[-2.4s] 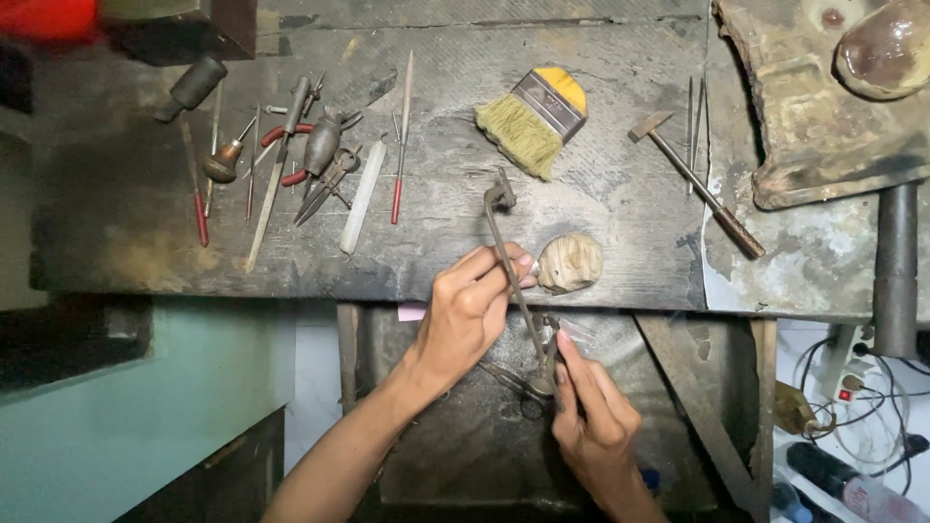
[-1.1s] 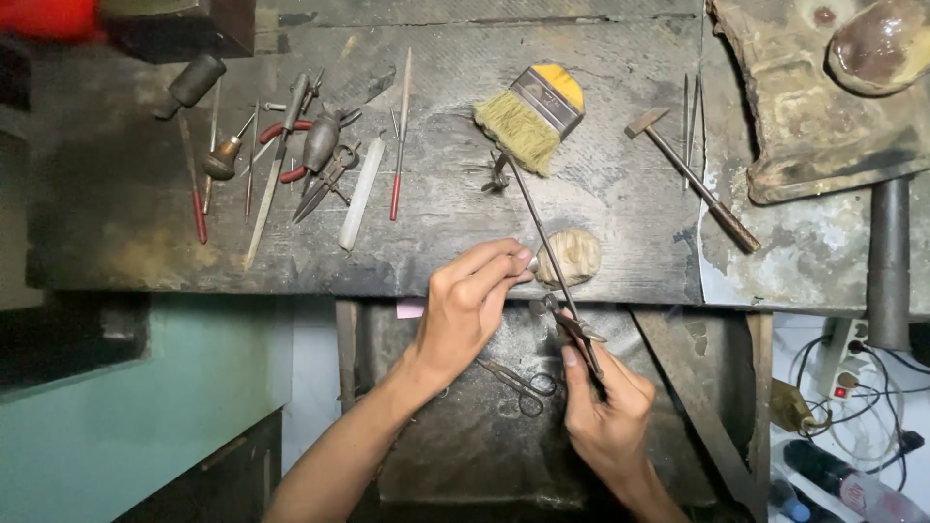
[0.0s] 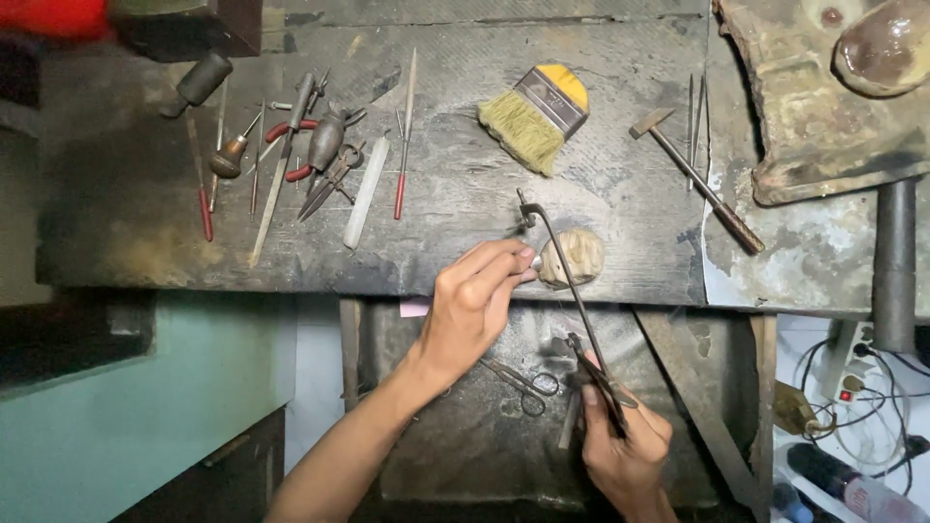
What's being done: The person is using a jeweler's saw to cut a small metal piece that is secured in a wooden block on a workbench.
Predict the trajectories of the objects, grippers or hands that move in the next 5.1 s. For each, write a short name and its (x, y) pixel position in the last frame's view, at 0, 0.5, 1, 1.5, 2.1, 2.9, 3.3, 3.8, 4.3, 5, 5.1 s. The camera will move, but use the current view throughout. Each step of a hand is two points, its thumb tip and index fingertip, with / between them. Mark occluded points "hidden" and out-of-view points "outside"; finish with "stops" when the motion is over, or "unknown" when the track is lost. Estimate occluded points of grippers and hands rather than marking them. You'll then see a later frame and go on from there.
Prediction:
jeweler's saw: (584, 317) (573, 275) (564, 279) (564, 283) (579, 310) (574, 295) (596, 313) (572, 290) (561, 286) (549, 271) (558, 292)
right hand: (589, 390)/(594, 366) (578, 357)/(578, 328) (576, 361)/(576, 330) (578, 363)/(576, 335) (586, 379)/(583, 351) (589, 372)/(584, 347) (602, 390)/(603, 361) (587, 371)/(583, 350) (580, 366)/(576, 341) (579, 351)/(575, 318) (588, 367)/(581, 336)

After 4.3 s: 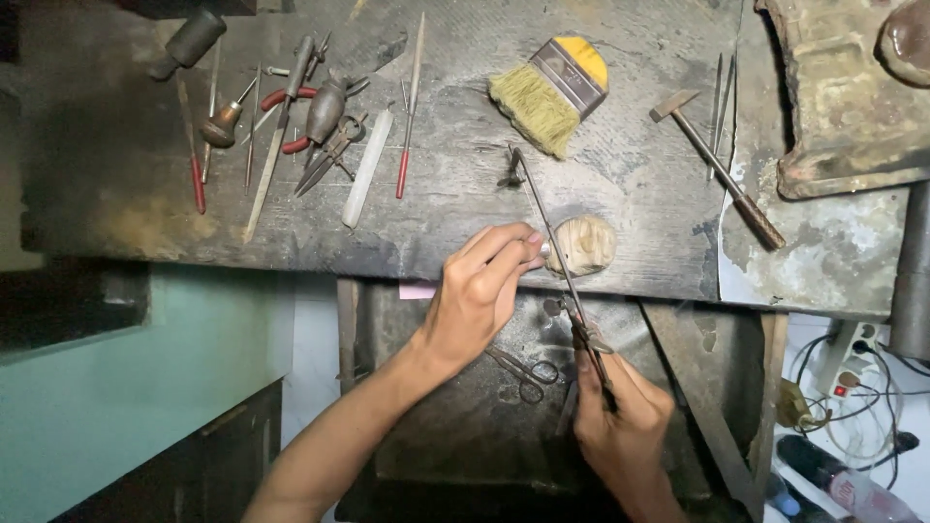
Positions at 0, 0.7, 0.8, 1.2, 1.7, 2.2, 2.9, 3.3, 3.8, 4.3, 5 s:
jeweler's saw: (568, 276) (556, 260) (565, 282) (575, 306) (556, 262) (584, 284) (567, 285) (563, 271) (588, 305) (562, 257) (586, 289)
right hand: (584, 359)/(581, 333) (584, 344)/(581, 310) (592, 361)/(586, 329) (601, 382)/(596, 345) (589, 351)/(584, 315) (605, 375)/(605, 346) (592, 367)/(590, 331) (595, 357)/(588, 323) (604, 379)/(595, 361) (585, 346)/(577, 336) (601, 373)/(599, 351)

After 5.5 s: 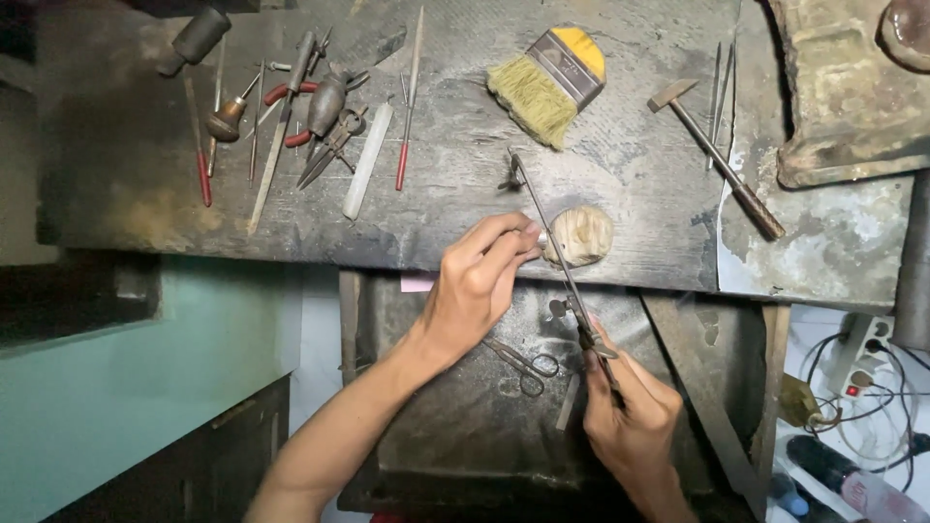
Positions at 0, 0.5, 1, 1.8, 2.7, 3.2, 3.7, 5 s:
jeweler's saw: (567, 276) (585, 292) (562, 238) (587, 295) (581, 276) (601, 290) (582, 257) (586, 287)
left hand: (531, 244)/(529, 242) (519, 240)/(533, 236) (516, 240)/(536, 231) (511, 243)/(535, 231) (511, 243)/(535, 231) (518, 242)/(532, 237) (530, 242)/(530, 238) (520, 239)/(533, 244)
right hand: (592, 357)/(591, 330) (600, 370)/(590, 352) (584, 337)/(580, 309) (595, 366)/(592, 352) (587, 356)/(588, 327) (599, 367)/(603, 341) (589, 342)/(589, 312) (602, 371)/(597, 336)

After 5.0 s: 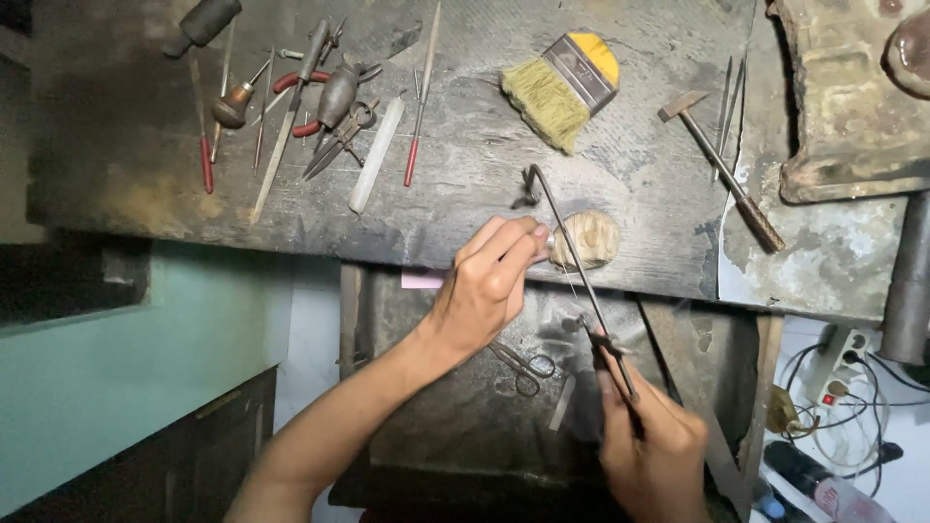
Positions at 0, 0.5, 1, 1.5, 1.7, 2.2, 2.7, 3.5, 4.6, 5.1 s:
jeweler's saw: (590, 292) (578, 265) (589, 284) (591, 278) (584, 272) (580, 270) (589, 292) (577, 260) (578, 270) (610, 268)
right hand: (603, 375)/(600, 340) (592, 361)/(592, 325) (598, 373)/(598, 338) (596, 364)/(597, 336) (591, 358)/(590, 333) (586, 353)/(585, 327) (600, 380)/(598, 347) (589, 361)/(591, 325) (578, 356)/(580, 325) (605, 356)/(614, 328)

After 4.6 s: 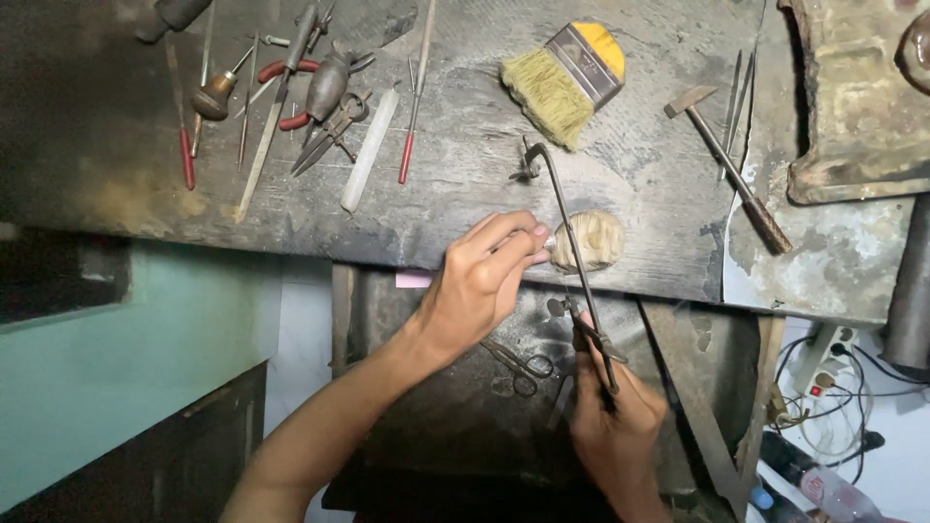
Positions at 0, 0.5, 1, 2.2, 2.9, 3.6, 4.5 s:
jeweler's saw: (581, 272) (614, 270) (584, 272) (554, 259) (572, 287) (582, 258) (586, 251)
right hand: (582, 360)/(583, 329) (609, 360)/(618, 332) (593, 356)/(599, 330) (585, 344)/(580, 311) (585, 365)/(586, 341) (590, 348)/(589, 324) (584, 348)/(587, 315)

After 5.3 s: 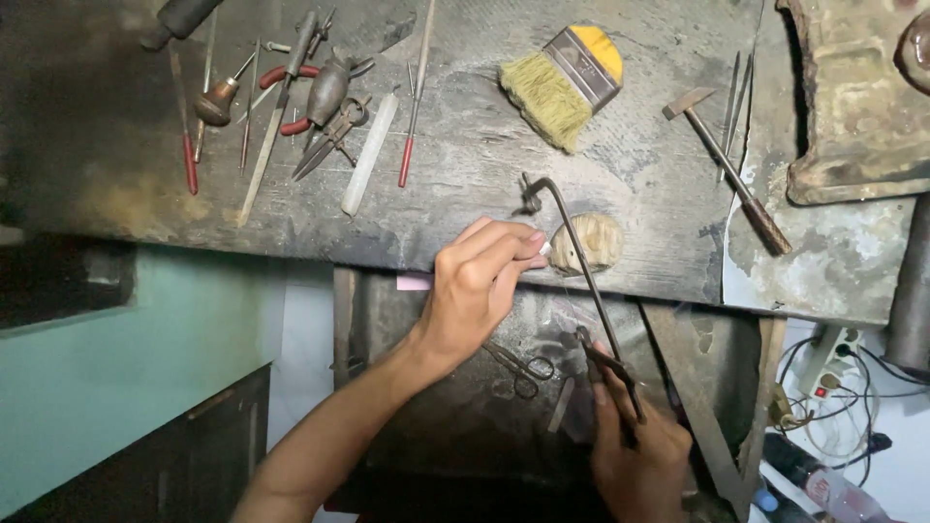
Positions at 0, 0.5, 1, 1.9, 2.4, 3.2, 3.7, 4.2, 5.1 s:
jeweler's saw: (596, 298) (588, 282) (583, 277) (593, 272) (590, 272) (603, 242) (611, 267) (588, 254) (595, 294)
right hand: (595, 381)/(601, 350) (596, 376)/(601, 342) (593, 376)/(596, 340) (597, 372)/(603, 337) (594, 378)/(599, 346) (586, 342)/(584, 307) (592, 366)/(593, 334) (586, 364)/(591, 330) (599, 383)/(602, 349)

